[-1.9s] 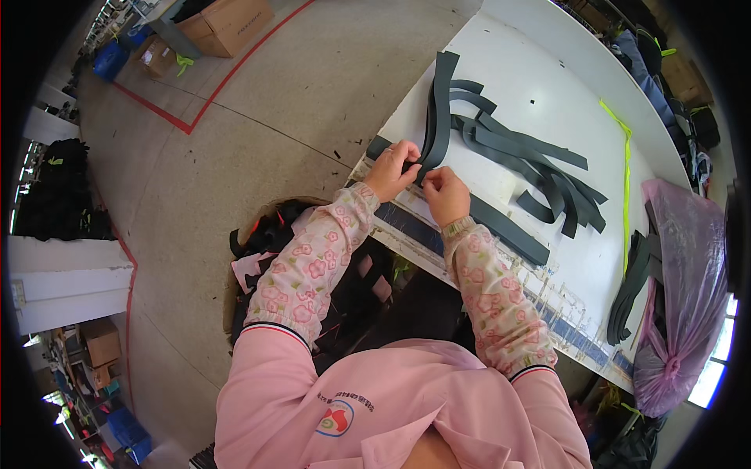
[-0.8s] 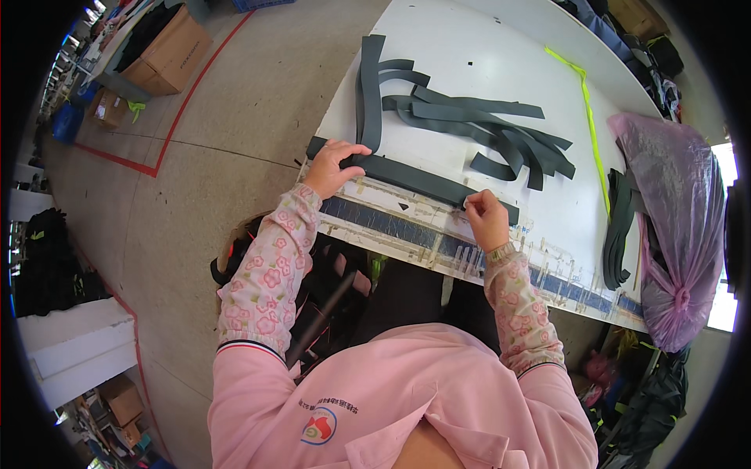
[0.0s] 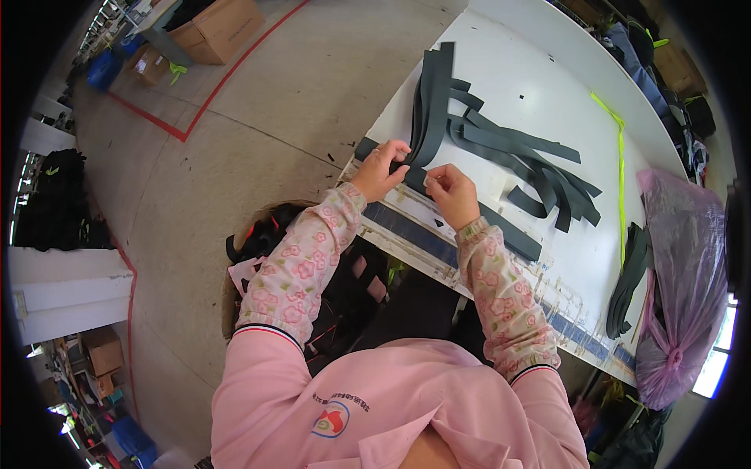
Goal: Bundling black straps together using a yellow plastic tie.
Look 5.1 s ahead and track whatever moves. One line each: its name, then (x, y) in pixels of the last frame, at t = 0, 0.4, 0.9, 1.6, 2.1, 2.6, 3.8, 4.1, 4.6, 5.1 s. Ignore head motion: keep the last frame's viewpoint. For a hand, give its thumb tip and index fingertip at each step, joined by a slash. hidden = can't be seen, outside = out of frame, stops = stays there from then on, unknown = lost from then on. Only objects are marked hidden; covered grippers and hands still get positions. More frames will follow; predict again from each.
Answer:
stack of black straps: (420, 174) (416, 164) (429, 182) (442, 190) (428, 180) (421, 159) (437, 189) (436, 186) (422, 160) (423, 163)
small white chalk piece: (427, 182) (414, 180) (477, 206) (495, 233) (502, 188) hidden (495, 234) (481, 233) (418, 180) (433, 186)
left hand: (407, 169)/(407, 150) (408, 169)/(406, 150) (405, 170)/(418, 169) (406, 183)/(418, 164) (410, 171)/(419, 158) (407, 170)/(411, 150) (405, 182)/(419, 165) (404, 175)/(417, 165) (407, 171)/(409, 151) (407, 172)/(412, 158)
right hand: (430, 181)/(431, 177) (418, 180)/(421, 178) (481, 206)/(482, 204) (500, 234)/(502, 233) (495, 195)/(511, 171) (418, 181)/(421, 181) (500, 235)/(502, 234) (483, 234)/(483, 225) (420, 181)/(423, 177) (436, 187)/(437, 186)

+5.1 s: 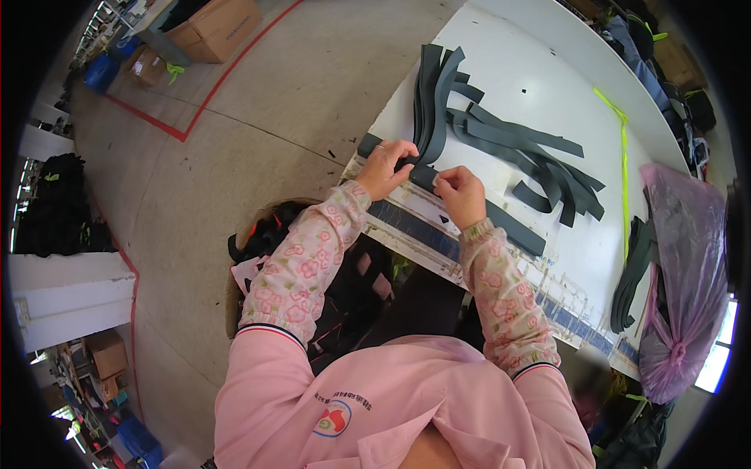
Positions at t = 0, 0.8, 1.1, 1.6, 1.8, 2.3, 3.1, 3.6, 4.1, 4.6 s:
stack of black straps: (426, 158) (437, 180) (432, 179) (433, 175) (430, 173) (429, 145) (427, 171) (431, 173) (432, 154) (428, 143)
small white chalk piece: (437, 182) (499, 228) (474, 240) (456, 243) (482, 228) (422, 178) (505, 224) (498, 229) (509, 193) hidden
right hand: (439, 182)/(441, 181) (504, 228)/(508, 230) (475, 241)/(471, 227) (462, 244)/(456, 215) (484, 227)/(483, 195) (421, 178)/(425, 177) (506, 223)/(508, 223) (505, 230)/(508, 230) (509, 194)/(525, 172) (417, 179)/(421, 177)

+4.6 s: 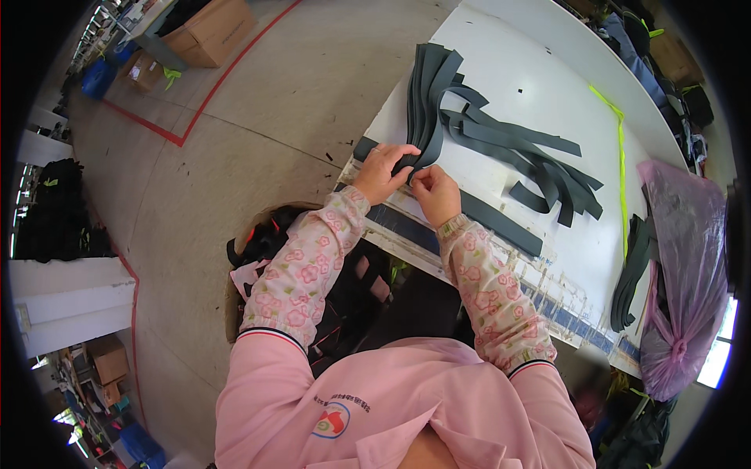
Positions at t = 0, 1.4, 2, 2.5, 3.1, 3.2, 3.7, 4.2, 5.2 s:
small white chalk piece: hidden (511, 222) (426, 180) (461, 203) (498, 229) (499, 229) (500, 227) (506, 180) (455, 194)
left hand: (410, 169)/(416, 152) (408, 182)/(422, 165) (409, 169)/(419, 152) (410, 169)/(420, 151) (408, 176)/(422, 165) (410, 182)/(423, 165) (410, 184)/(422, 165) (406, 171)/(421, 156) (409, 173)/(430, 161)
right hand: (414, 182)/(418, 180) (515, 222)/(515, 220) (428, 183)/(430, 181) (416, 182)/(419, 179) (502, 232)/(504, 231) (503, 232)/(504, 231) (504, 230)/(504, 228) (508, 183)/(529, 157) (459, 193)/(459, 194)

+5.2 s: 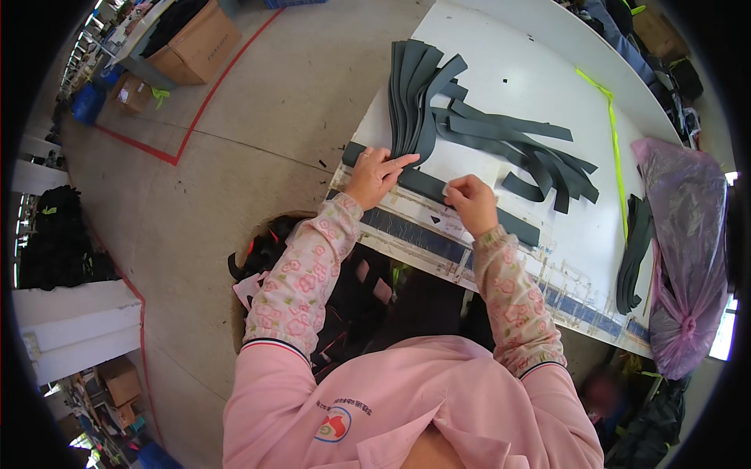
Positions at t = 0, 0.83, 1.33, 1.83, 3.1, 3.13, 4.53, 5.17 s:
small white chalk piece: (447, 190) (490, 227) (487, 208) hidden (493, 223) (495, 221) (458, 200) (490, 228)
right hand: (451, 189)/(451, 189) (498, 223)/(501, 223) (488, 211)/(490, 190) (405, 183)/(409, 180) (496, 223)/(498, 222) (498, 221)/(499, 220) (459, 198)/(459, 198) (496, 226)/(496, 223)

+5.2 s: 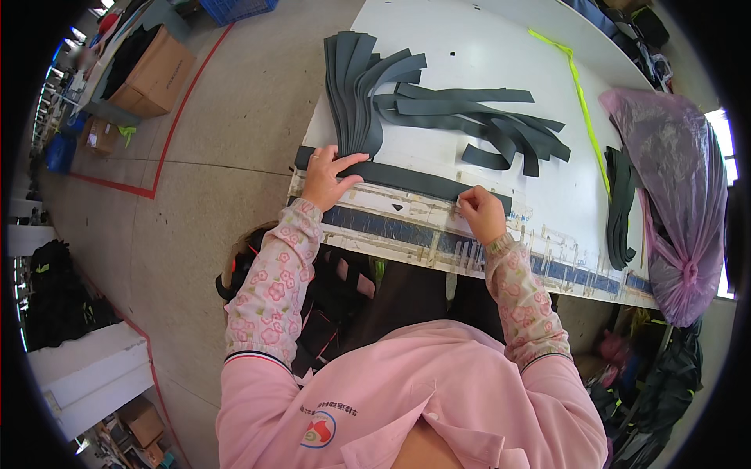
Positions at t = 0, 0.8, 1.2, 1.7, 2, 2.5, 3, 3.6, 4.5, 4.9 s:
small white chalk piece: (459, 205) (418, 155) (422, 168) (427, 183) (461, 202) (461, 202) (419, 182) (437, 192) (459, 205) (466, 204)
left hand: (359, 182)/(366, 158) (352, 169)/(363, 149) (352, 168)/(362, 148) (352, 167)/(361, 155) (351, 170)/(364, 161) (357, 184)/(363, 161) (348, 171)/(358, 156) stops
right hand: (464, 202)/(465, 200) (424, 155)/(427, 137) (361, 179)/(364, 177) (428, 181)/(427, 181) (465, 201)/(465, 200) (465, 202)/(464, 202) (419, 187)/(423, 156) (362, 178)/(364, 178) (463, 204)/(463, 203) (470, 207)/(470, 208)

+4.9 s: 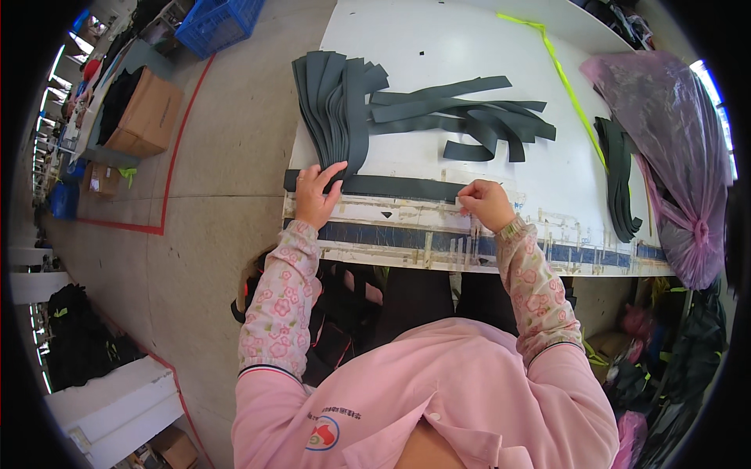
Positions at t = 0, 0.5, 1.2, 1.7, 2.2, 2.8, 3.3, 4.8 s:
stack of black straps: (337, 135) (337, 106) (541, 6) (606, 118) (598, 176) stops
loose bunch of black straps: (461, 114) (461, 114) (461, 114) (461, 114) (461, 114) (470, 132) (492, 143) (493, 166)
left hand: (341, 185)/(346, 165) (325, 154)/(335, 126) outside (600, 127)/(590, 110) (560, 143)/(554, 131) (438, 146)/(431, 114) (464, 171)/(455, 135) (524, 162)/(521, 136)
right hand: (463, 202)/(463, 202) (533, 217)/(533, 217) (551, 226)/(551, 225) (552, 236)/(554, 232) (557, 234)/(559, 231) (569, 209)/(572, 204) (486, 163)/(483, 161) (532, 154)/(514, 124)

